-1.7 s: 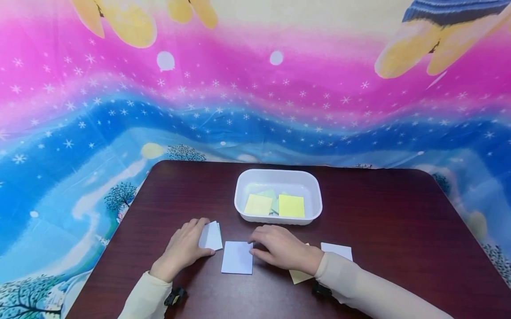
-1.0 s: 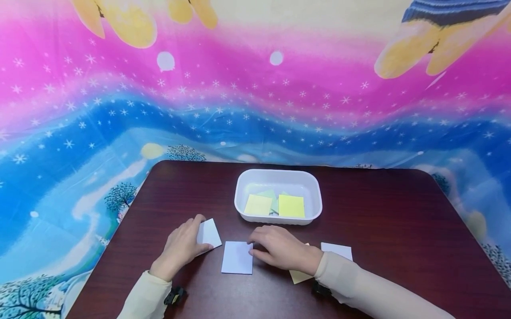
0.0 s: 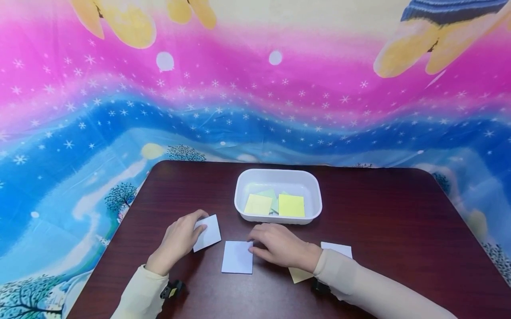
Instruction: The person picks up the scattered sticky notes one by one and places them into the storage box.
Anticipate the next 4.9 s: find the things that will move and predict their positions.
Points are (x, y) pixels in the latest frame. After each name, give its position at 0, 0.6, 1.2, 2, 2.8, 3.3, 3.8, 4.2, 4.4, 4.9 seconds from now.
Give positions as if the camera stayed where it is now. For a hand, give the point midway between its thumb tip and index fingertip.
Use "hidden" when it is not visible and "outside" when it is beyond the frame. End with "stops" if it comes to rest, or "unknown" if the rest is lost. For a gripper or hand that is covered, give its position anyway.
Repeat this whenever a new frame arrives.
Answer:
white sticky note pad: (205, 233) (205, 227) (207, 223) (209, 217) (213, 213) (217, 210) (221, 207) (225, 204) (228, 203) (236, 200)
left hand: (209, 224) (209, 219) (212, 215) (215, 209) (219, 204) (221, 201) (226, 199) (230, 196) (233, 195) (242, 191)
right hand: (250, 247) (249, 244) (250, 240) (251, 237) (256, 235) (257, 232) (258, 230) (261, 229) (263, 228) (267, 225)

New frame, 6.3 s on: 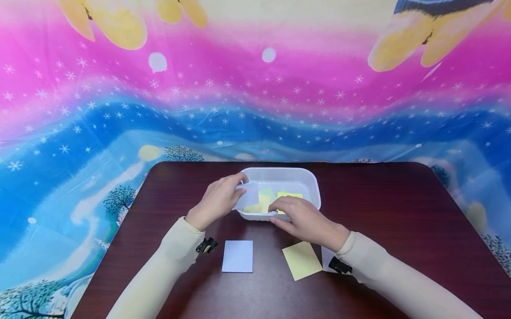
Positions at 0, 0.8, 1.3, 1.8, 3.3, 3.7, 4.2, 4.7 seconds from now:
white sticky note pad: (245, 196) (250, 195) (254, 195) (258, 198) (260, 202) stops
left hand: (249, 188) (255, 188) (259, 187) (262, 191) (266, 196) (268, 194) stops
right hand: (272, 217) (274, 215) (275, 215) (275, 215) (277, 209) (278, 206) stops

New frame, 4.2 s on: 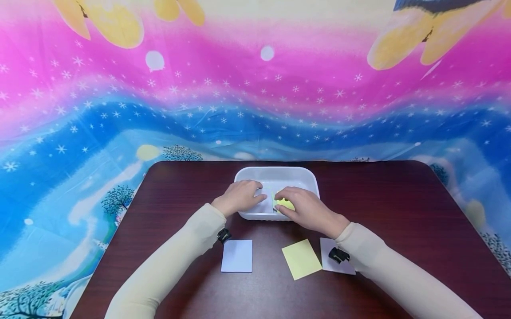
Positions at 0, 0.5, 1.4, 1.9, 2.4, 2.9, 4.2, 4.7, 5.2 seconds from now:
left hand: (267, 192) (267, 191) (267, 187) (269, 190) (269, 193) (270, 197) (277, 207) (279, 210) (282, 216)
right hand: (278, 205) (278, 204) (279, 205) (281, 207) (283, 209) (284, 210) (294, 215) (299, 219) (303, 224)

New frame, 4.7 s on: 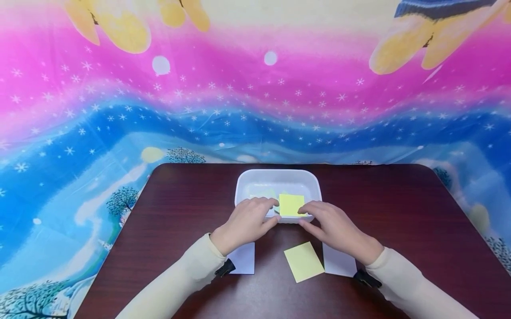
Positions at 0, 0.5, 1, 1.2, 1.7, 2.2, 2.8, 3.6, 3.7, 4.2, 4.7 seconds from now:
left hand: (281, 212) (285, 217) (287, 224) (289, 226) (292, 230) (295, 235) (296, 242) stops
right hand: (301, 220) (305, 226) (309, 229) (310, 229) (317, 233) (322, 238) (327, 243) (329, 257) (329, 257) (333, 255) (329, 249)

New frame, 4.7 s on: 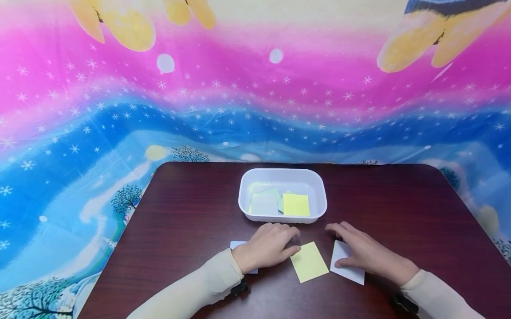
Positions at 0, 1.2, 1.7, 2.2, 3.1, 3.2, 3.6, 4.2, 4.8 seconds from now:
white sticky note pad: (348, 262) (350, 258) (350, 252) (349, 248) (346, 240) (345, 239) (344, 235) (342, 230) (340, 225)
left hand: (301, 243) (306, 241) (309, 238) (310, 235) (309, 227) (308, 225) (304, 219) (300, 213) (296, 210)

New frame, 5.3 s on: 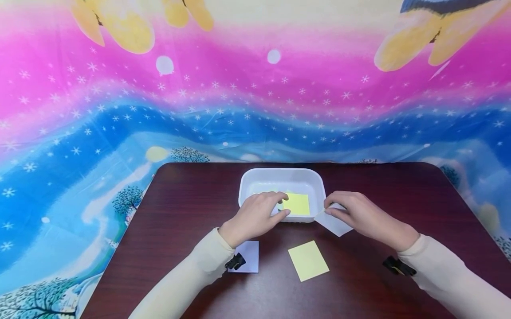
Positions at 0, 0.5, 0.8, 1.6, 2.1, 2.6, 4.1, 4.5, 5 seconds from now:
white sticky note pad: (335, 219) (331, 214) (328, 210) (319, 203) (312, 201) (304, 199) (297, 199) (297, 203) (296, 203)
left hand: (291, 207) (287, 204) (286, 204) (283, 201) (281, 198) (276, 196) stops
right hand: (329, 212) (325, 206) (323, 203) (315, 193) (310, 189) (302, 188) (295, 190) (296, 192) (296, 197)

